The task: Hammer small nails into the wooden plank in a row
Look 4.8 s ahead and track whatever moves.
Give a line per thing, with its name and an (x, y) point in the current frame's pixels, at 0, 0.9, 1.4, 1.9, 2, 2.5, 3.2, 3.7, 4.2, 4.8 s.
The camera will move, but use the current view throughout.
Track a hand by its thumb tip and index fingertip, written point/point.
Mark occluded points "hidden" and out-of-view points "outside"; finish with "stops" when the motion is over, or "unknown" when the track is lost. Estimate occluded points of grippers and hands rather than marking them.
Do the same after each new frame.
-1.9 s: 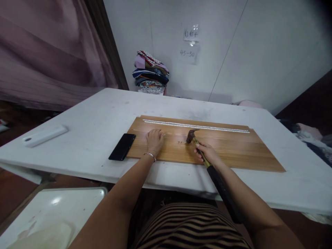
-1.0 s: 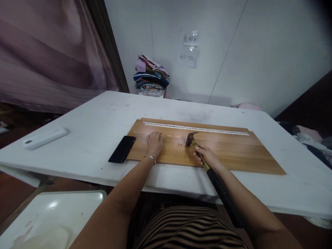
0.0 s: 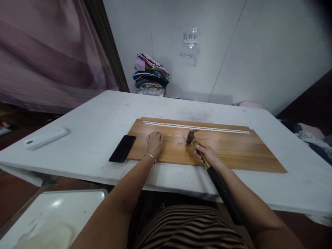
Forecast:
left hand: (162, 135)/(164, 138) (160, 137)/(162, 130) (163, 137)/(165, 138) (164, 138)/(166, 136) (165, 138)/(166, 137) (164, 137)/(165, 136) (161, 138)/(164, 133) (163, 137)/(164, 138) stops

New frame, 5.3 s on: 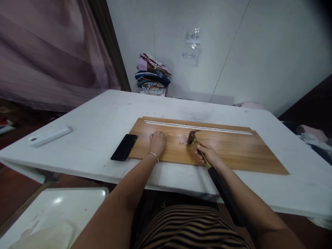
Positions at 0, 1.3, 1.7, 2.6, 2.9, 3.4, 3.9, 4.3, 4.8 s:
left hand: (164, 136)/(165, 137) (166, 137)/(167, 138) (166, 138)/(167, 139) (167, 138)/(169, 135) (166, 138)/(169, 135) (165, 138)/(167, 133) (169, 138)/(171, 140) (169, 137)/(171, 138) (167, 138)/(170, 132)

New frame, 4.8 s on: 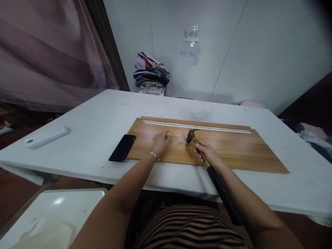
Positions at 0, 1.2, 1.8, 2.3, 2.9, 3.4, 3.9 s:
left hand: (166, 138)/(169, 132) (166, 140)/(169, 134) (168, 139)/(170, 137) (167, 139)/(169, 139) (166, 139)/(169, 139) (171, 139)/(172, 140) (171, 137)/(171, 144)

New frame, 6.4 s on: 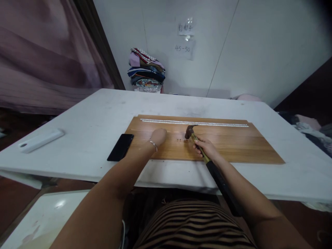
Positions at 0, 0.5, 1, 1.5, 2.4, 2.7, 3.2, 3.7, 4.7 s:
claw hammer with yellow and black handle: (210, 165) (210, 165) (211, 165) (219, 167) (219, 168) (220, 168) (219, 168) (215, 167) (215, 166)
small metal nail: hidden (167, 133) (171, 135) (189, 136) (192, 137) (193, 137) (191, 139) (188, 140) (188, 140)
right hand: (192, 141)/(192, 139) (192, 142)/(192, 140) (194, 142)/(193, 140) (203, 142)/(201, 139) (203, 142)/(201, 139) (203, 142)/(201, 139) (202, 142)/(199, 138) (198, 142)/(195, 138) (197, 142)/(195, 138)

